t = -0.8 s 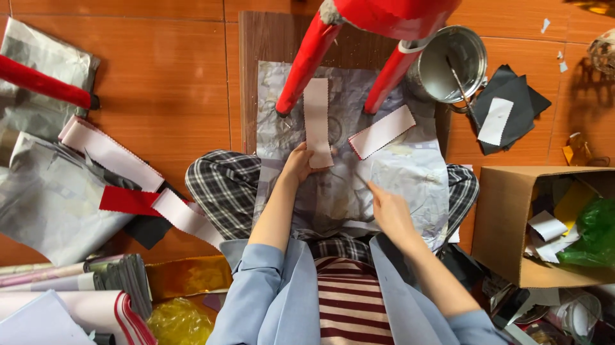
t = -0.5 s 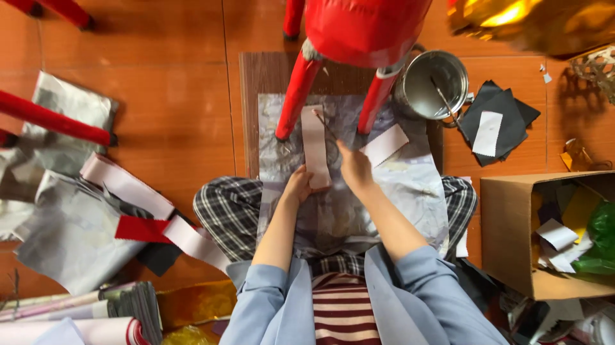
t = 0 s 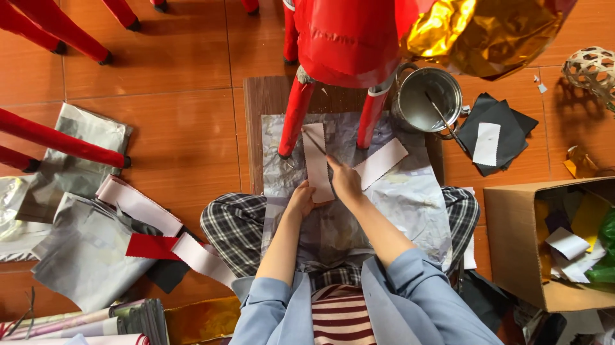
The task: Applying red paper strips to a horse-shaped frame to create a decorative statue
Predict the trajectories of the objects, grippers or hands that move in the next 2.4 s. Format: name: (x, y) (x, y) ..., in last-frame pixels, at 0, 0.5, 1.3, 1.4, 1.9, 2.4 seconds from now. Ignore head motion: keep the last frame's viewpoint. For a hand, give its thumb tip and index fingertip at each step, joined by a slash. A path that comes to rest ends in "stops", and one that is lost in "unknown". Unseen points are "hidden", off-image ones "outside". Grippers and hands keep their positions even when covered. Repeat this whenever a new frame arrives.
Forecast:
red paper strip with white back: (317, 163) (315, 162) (330, 153) (335, 150) (367, 150) hidden
thin glue brush: (318, 146) (348, 170) (444, 107) (448, 126) stops
left hand: (317, 187)/(317, 176) (315, 187)/(315, 176) (320, 158)/(325, 154) (322, 154)/(327, 152) (321, 151)/(319, 139) unknown
right hand: (337, 169)/(326, 156) (356, 177)/(345, 161) (432, 137)/(430, 121) (397, 166)/(381, 148) (480, 153)/(468, 156) unknown

